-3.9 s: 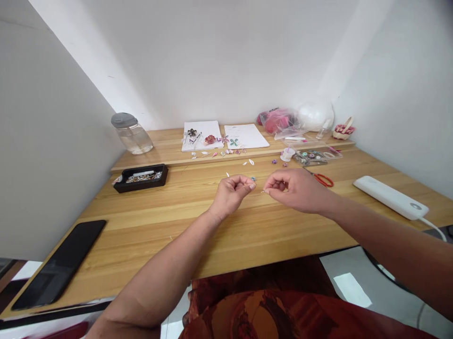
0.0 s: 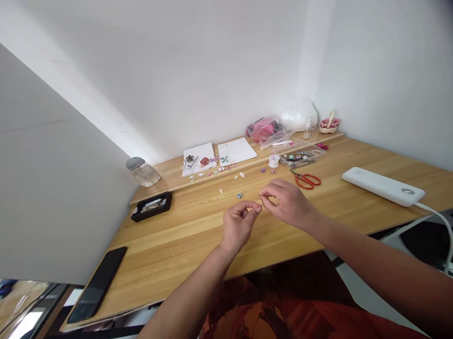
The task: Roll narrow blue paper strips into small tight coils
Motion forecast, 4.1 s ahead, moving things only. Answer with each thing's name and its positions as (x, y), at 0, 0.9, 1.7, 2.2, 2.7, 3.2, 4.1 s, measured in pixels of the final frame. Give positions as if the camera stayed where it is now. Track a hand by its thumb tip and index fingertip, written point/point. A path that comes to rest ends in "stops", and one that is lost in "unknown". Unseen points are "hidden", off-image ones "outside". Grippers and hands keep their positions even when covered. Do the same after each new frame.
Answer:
thin gold wire strand: (261, 202) (264, 206) (260, 217) (263, 211) (264, 211) (262, 217) (265, 211)
left hand: (261, 207)/(260, 209) (265, 214)/(262, 214) (253, 209)/(251, 211) (264, 219)/(262, 219) (267, 221)/(264, 221) (257, 212)/(255, 214) (270, 219)/(266, 220)
right hand: (266, 197)/(264, 201) (263, 199)/(266, 201) (267, 221)/(268, 223) (264, 205)/(266, 207) (265, 204)/(264, 205) (270, 221)/(269, 224) (266, 206)/(265, 206)

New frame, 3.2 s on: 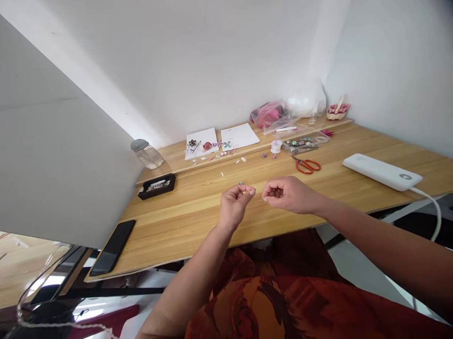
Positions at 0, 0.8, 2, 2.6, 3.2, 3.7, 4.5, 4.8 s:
left hand: (255, 190)/(253, 192) (267, 197)/(263, 199) (264, 197)/(261, 198) (267, 199)/(264, 202) (259, 189)/(256, 192) (266, 194)/(261, 197) (262, 192)/(259, 195) (259, 190)/(258, 193)
right hand: (267, 198)/(266, 201) (264, 185)/(263, 185) (264, 186)/(266, 188) (268, 186)/(266, 186) (271, 195)/(270, 198) (267, 187)/(269, 189) (274, 193)/(272, 195) (271, 198)/(271, 200)

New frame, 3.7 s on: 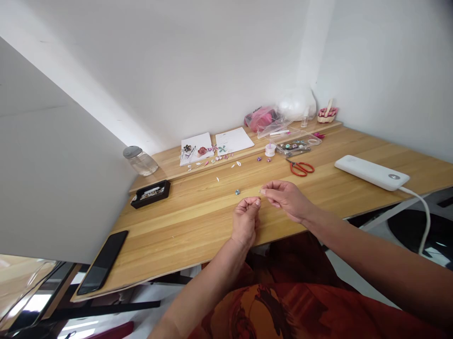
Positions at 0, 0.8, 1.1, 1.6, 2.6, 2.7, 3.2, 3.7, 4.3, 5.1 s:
right hand: (261, 192)/(263, 194) (269, 197)/(267, 199) (266, 203)/(267, 204) (262, 194)/(264, 196) (268, 199)/(268, 201) (267, 201)/(267, 202) (261, 193)/(264, 195) (261, 190)/(260, 190) (265, 196)/(264, 198) (259, 189)/(262, 191)

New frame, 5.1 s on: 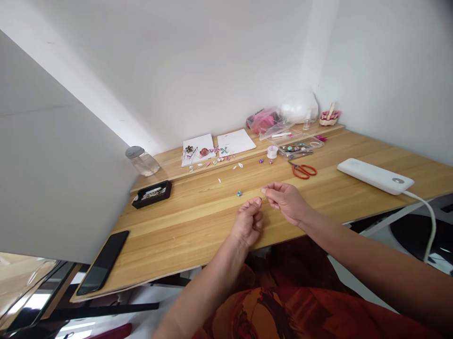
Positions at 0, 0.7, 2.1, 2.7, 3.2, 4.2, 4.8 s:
thin gold wire strand: (261, 196) (259, 198) (246, 194) (235, 186) (237, 179) (237, 181) (239, 182)
small white petal piece: (219, 180) (219, 180) (219, 180) (219, 180) (219, 180) hidden (232, 238)
left hand: (262, 200)/(256, 205) (257, 197)/(253, 200) (254, 202)/(250, 204) (239, 189)/(240, 196) (222, 185)/(223, 184) (221, 194)/(225, 191) (235, 259)/(236, 242)
right hand: (262, 191)/(264, 193) (266, 198)/(265, 200) (248, 190)/(252, 194) (233, 180)/(238, 183) (238, 176)/(242, 180) (239, 178)/(242, 181) (241, 179)/(244, 182)

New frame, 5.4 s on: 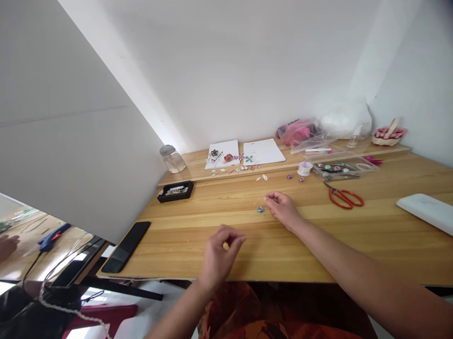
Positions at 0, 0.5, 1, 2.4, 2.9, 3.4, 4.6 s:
small white petal piece: (254, 220) (258, 191) (259, 194) (257, 194) (248, 190) (257, 194) (260, 194)
left hand: (243, 237)/(244, 239) (259, 190)/(258, 192) (258, 193)/(259, 196) (258, 194)/(257, 192) (251, 189)/(250, 190) (257, 194)/(253, 195) (259, 194)/(257, 197)

